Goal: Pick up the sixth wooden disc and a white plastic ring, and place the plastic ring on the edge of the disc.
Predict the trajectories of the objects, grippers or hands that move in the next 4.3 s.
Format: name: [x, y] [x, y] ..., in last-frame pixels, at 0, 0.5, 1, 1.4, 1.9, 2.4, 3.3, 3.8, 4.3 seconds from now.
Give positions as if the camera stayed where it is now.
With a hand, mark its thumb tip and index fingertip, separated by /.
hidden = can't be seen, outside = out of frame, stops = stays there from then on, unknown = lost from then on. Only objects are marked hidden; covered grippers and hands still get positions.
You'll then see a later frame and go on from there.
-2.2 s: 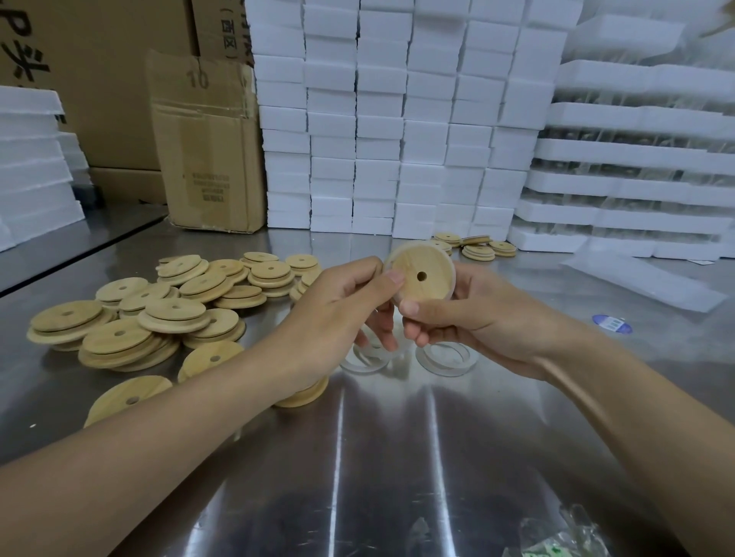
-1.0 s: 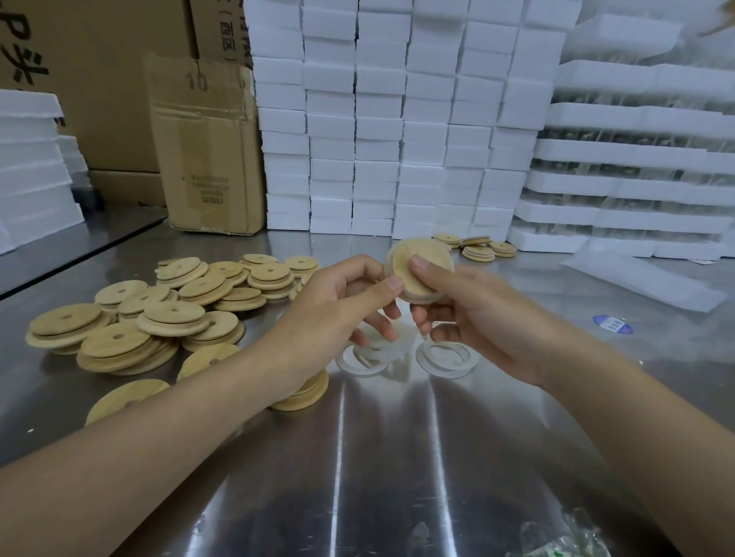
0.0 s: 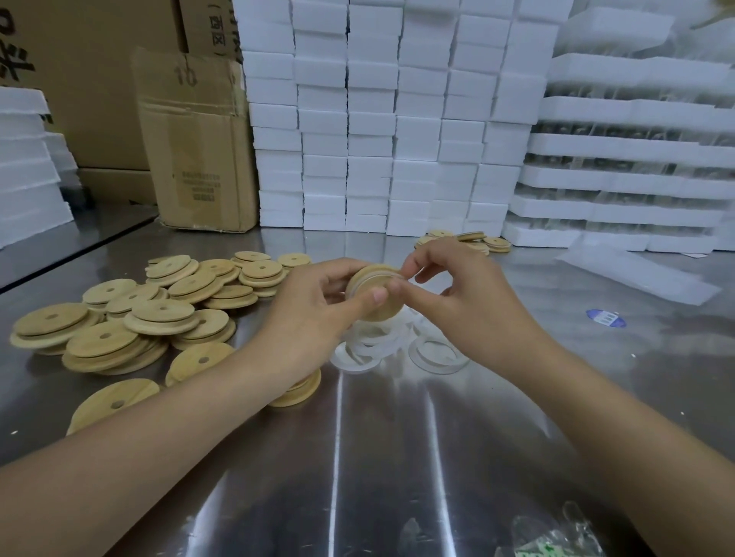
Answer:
round wooden disc with hole: [374, 293] [372, 286] [374, 294] [373, 288] [374, 278] [372, 281] [375, 294] [373, 291] [371, 287]
left hand: [381, 293]/[386, 278] [374, 284]/[377, 273] [377, 293]/[380, 280] [373, 282]/[376, 271] [368, 266]/[375, 260] [374, 285]/[364, 266] [377, 290]/[372, 275] [372, 282]/[368, 270] [367, 279]/[366, 267]
right hand: [392, 282]/[403, 282] [395, 289]/[387, 257] [394, 284]/[408, 298] [395, 281]/[406, 306] [411, 282]/[419, 293] [397, 289]/[376, 246] [410, 292]/[418, 306] [403, 301]/[411, 309] [399, 297]/[398, 308]

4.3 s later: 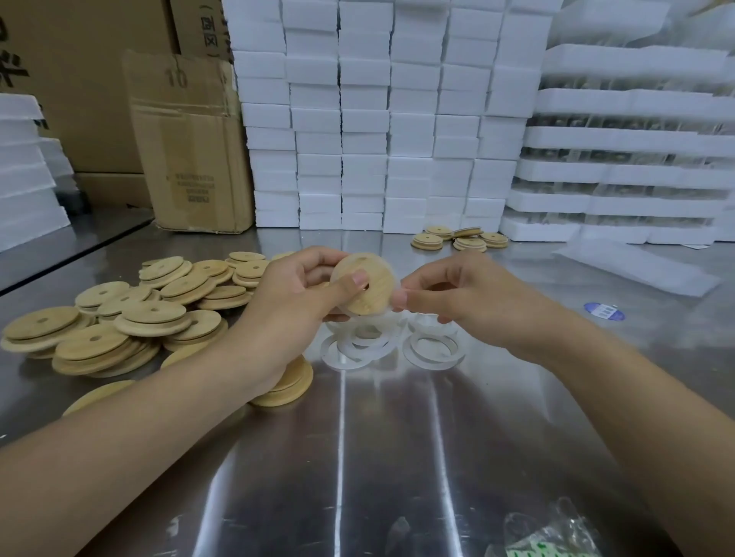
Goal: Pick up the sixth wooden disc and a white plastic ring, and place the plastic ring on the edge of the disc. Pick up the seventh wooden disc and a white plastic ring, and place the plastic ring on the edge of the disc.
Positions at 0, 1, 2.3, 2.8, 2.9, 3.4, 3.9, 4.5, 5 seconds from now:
round wooden disc with hole: [363, 285] [356, 269] [421, 259] [373, 239] stops
round wooden disc with hole: hidden hidden hidden [308, 279] [308, 279] [300, 292] [342, 267] [340, 290] [365, 303]
white plastic ring: hidden hidden [424, 301] [424, 301] [424, 301] [424, 301] [424, 301] [414, 244] [373, 307]
left hand: [357, 276]/[356, 265] [348, 257]/[353, 259] [337, 257]/[355, 259] [295, 272]/[317, 261] [293, 302]/[310, 280] [319, 304]/[315, 275] [346, 289]/[332, 245] [331, 266]/[347, 269] [358, 289]/[378, 275]
right hand: [389, 293]/[388, 305] [377, 296]/[376, 316] [468, 301]/[487, 252] [467, 298]/[473, 273] [467, 297]/[467, 279] [466, 293]/[447, 283] [448, 305]/[441, 311] [404, 253]/[400, 258] [385, 290]/[371, 277]

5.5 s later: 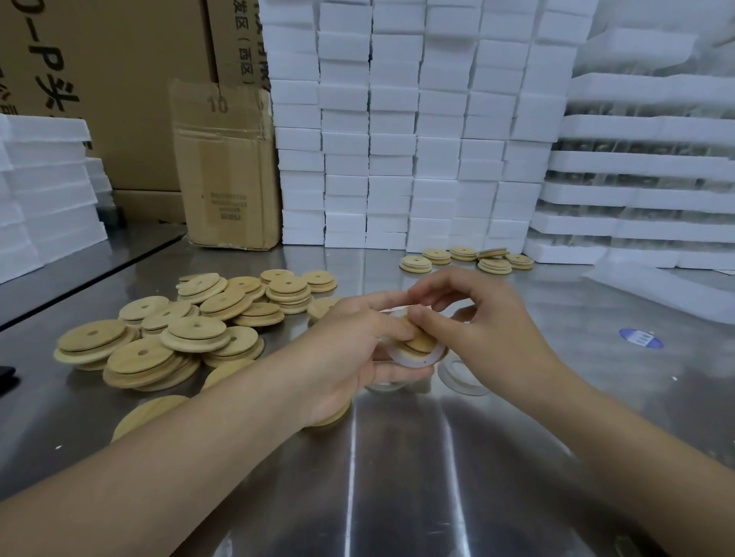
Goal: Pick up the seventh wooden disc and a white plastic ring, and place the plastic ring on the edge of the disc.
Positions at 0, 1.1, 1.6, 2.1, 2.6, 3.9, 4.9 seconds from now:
round wooden disc with hole: [416, 338] [397, 317] [396, 314] [391, 305] [416, 291] [425, 295] [428, 305]
white plastic ring: [413, 336] [398, 312] [398, 308] [393, 304] [416, 287] [424, 297] [427, 304]
left hand: [408, 335]/[430, 302] [385, 295]/[405, 284] [382, 291]/[398, 280] [373, 285]/[392, 273] [392, 279]/[392, 262] [392, 303]/[388, 307] [404, 313]/[401, 331]
right hand: [415, 313]/[412, 302] [427, 298]/[424, 308] [425, 305]/[424, 321] [419, 319]/[421, 337] [429, 299]/[429, 294] [435, 301]/[422, 285] [427, 311]/[430, 296]

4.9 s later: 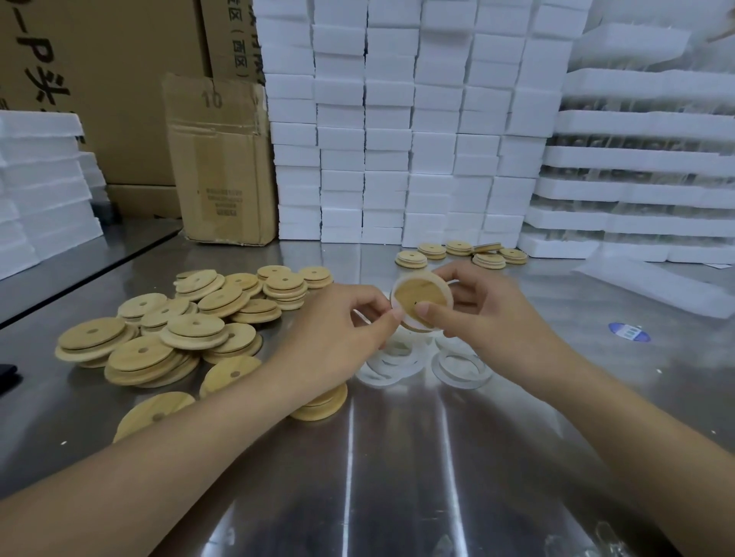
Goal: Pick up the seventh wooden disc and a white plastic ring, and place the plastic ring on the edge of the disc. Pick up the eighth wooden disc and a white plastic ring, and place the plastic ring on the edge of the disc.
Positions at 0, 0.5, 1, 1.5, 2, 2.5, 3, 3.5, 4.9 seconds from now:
round wooden disc with hole: [421, 302] [419, 308] [425, 295] [425, 303] [423, 296] [427, 291] [424, 295] [501, 319] [468, 264]
left hand: [399, 310]/[396, 328] [393, 309]/[382, 336] [396, 297]/[399, 318] [399, 314]/[396, 334] [408, 316]/[404, 329] [401, 311]/[397, 319] [400, 305]/[390, 289] [370, 300]/[380, 299] [344, 291]/[346, 296]
right hand: [421, 308]/[424, 293] [414, 318]/[418, 300] [431, 294]/[427, 285] [427, 301]/[419, 296] [420, 306]/[430, 291] [427, 295]/[430, 285] [426, 299]/[426, 287] [501, 299]/[519, 306] [475, 325]/[472, 333]

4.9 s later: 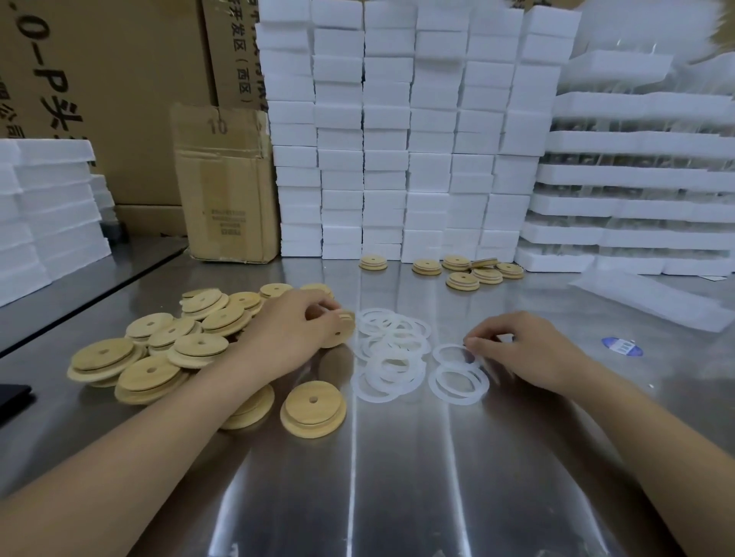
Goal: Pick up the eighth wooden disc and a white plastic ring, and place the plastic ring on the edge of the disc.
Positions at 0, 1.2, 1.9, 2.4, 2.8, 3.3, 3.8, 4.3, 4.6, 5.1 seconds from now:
round wooden disc with hole: [335, 327] [388, 318] [409, 337] [399, 325] [405, 331] [398, 319] [384, 308] [401, 310] [400, 306] [419, 310]
white plastic ring: [454, 356] [455, 318] [415, 335] [404, 325] [407, 328] [400, 312] [386, 305] [403, 307] [402, 305] [418, 309]
left hand: [343, 310]/[346, 315] [377, 296]/[389, 310] [410, 327]/[415, 325] [394, 321]/[409, 314] [391, 319]/[415, 315] [374, 305]/[398, 308] [358, 302]/[381, 306] [382, 291]/[398, 289] [378, 292]/[370, 298] [383, 300]/[383, 309]
right hand: [470, 341]/[468, 349] [469, 314]/[456, 314] [421, 310]/[414, 292] [419, 303]/[417, 308] [420, 308]/[417, 313] [424, 302]/[425, 310] [414, 312]/[416, 331] [411, 320]/[407, 320] [402, 327]/[411, 319] [413, 307]/[406, 312]

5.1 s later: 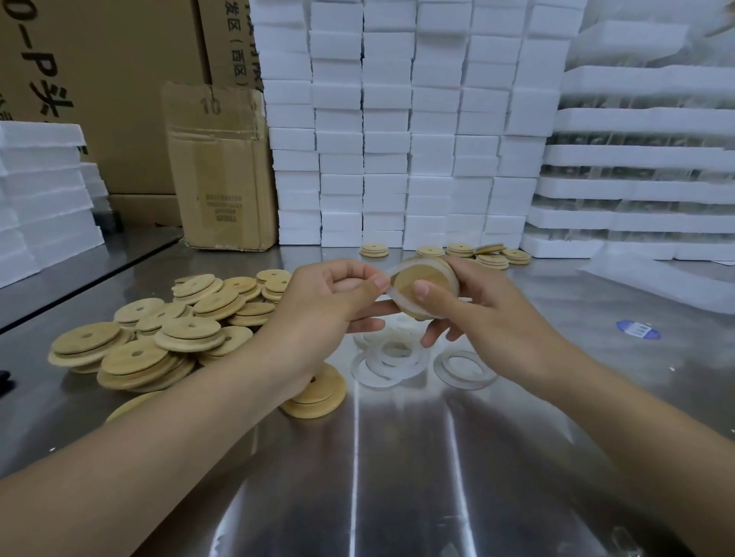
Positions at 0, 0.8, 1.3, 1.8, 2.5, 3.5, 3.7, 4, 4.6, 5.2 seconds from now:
round wooden disc with hole: [424, 287] [425, 278] [421, 280] [436, 265] [425, 290] [422, 320] [425, 322] [429, 307] [424, 289] [429, 279]
white plastic ring: [423, 287] [424, 280] [420, 282] [431, 268] [423, 288] [420, 321] [422, 322] [428, 309] [423, 290] [426, 280]
left hand: [385, 277]/[385, 287] [402, 287]/[398, 311] [408, 287]/[416, 316] [413, 280]/[415, 308] [383, 288]/[381, 324] [389, 285]/[377, 318] [390, 286]/[376, 325] [392, 300]/[384, 322] [399, 287]/[378, 327] [420, 296]/[414, 315]
right hand: [417, 283]/[410, 290] [420, 272]/[408, 276] [417, 276]/[411, 291] [439, 253]/[421, 275] [424, 283]/[421, 302] [417, 311]/[399, 319] [418, 310]/[404, 321] [424, 295]/[412, 308] [428, 282]/[412, 297] [432, 263]/[414, 289]

